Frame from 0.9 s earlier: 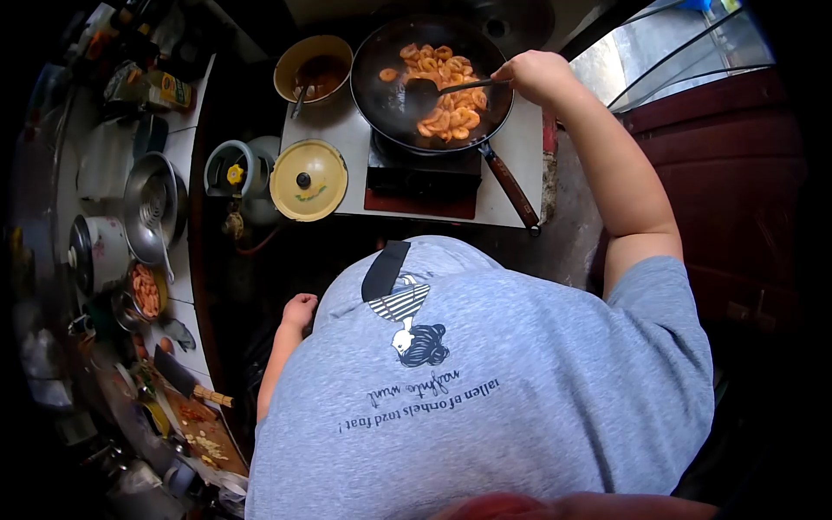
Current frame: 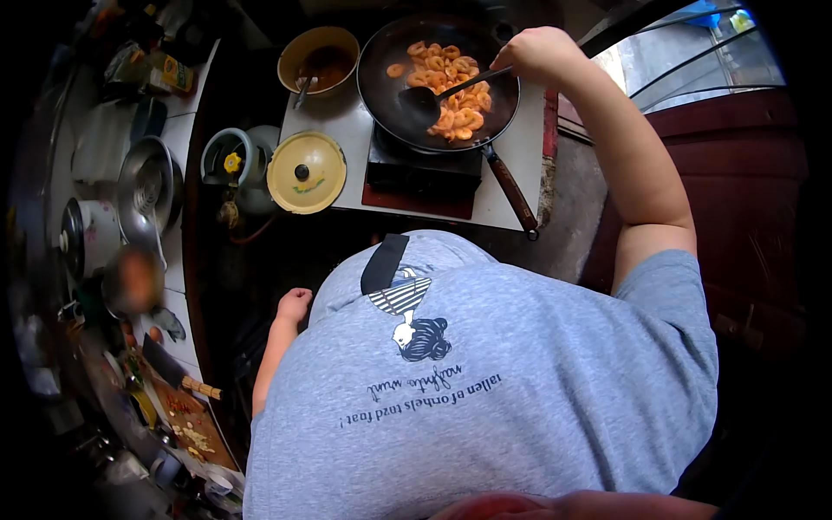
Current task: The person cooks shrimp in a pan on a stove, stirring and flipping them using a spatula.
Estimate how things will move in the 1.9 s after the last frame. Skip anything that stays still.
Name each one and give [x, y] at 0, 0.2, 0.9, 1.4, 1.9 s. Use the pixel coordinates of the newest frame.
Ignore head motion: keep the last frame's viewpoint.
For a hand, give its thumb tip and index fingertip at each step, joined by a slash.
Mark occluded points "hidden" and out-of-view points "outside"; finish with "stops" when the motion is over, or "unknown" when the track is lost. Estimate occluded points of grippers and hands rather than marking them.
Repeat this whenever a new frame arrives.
metal spatula: [447, 94] [472, 76] [500, 82] [468, 85] [492, 88]
right hand: [522, 71]/[502, 64] [550, 74]/[532, 64] [560, 116]/[550, 103] [534, 123]/[521, 109] [553, 128]/[538, 114]

